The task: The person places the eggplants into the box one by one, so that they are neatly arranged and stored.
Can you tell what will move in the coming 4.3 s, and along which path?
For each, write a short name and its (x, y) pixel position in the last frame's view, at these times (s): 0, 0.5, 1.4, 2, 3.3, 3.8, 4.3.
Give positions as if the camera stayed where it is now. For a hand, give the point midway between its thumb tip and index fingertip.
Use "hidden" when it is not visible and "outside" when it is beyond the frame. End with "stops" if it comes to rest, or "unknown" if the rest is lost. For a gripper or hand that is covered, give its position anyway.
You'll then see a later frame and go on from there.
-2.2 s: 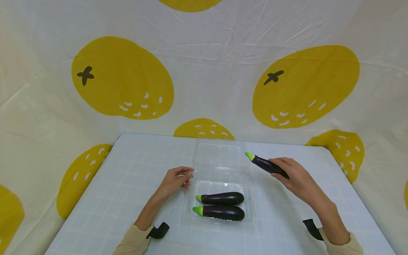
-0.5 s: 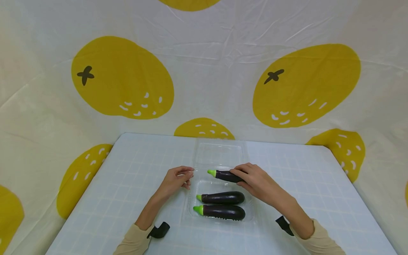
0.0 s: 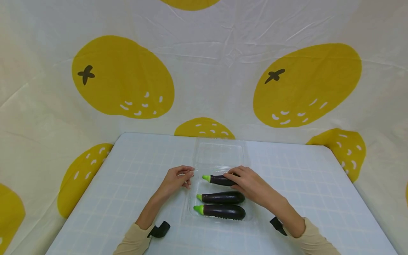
left hand: (192, 173) (193, 174) (193, 174) (192, 173) (191, 152) stops
right hand: (228, 183) (225, 186) (224, 188) (235, 181) (247, 159) stops

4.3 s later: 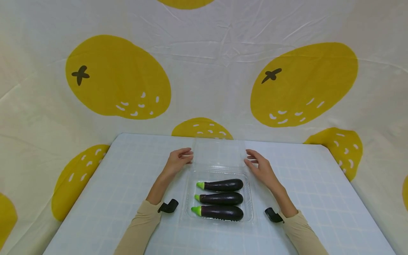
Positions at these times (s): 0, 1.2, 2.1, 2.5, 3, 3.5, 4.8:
clear plastic clamshell box: (218, 179) (219, 175) (220, 175) (220, 177) (221, 180) (221, 189) (220, 195)
left hand: (190, 154) (191, 151) (189, 156) (189, 159) (187, 162) (187, 169) (186, 181)
right hand: (246, 156) (251, 153) (252, 158) (253, 161) (256, 167) (256, 176) (256, 193)

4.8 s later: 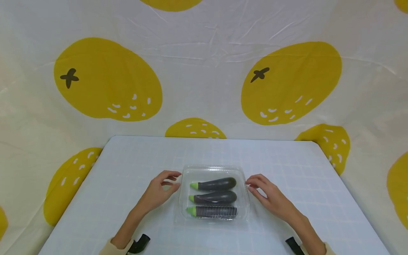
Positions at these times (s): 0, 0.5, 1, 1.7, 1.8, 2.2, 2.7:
left hand: (179, 181) (178, 187) (177, 207) (175, 222) (175, 223) (176, 223) (176, 218)
right hand: (248, 190) (248, 196) (250, 209) (251, 221) (251, 224) (251, 226) (250, 221)

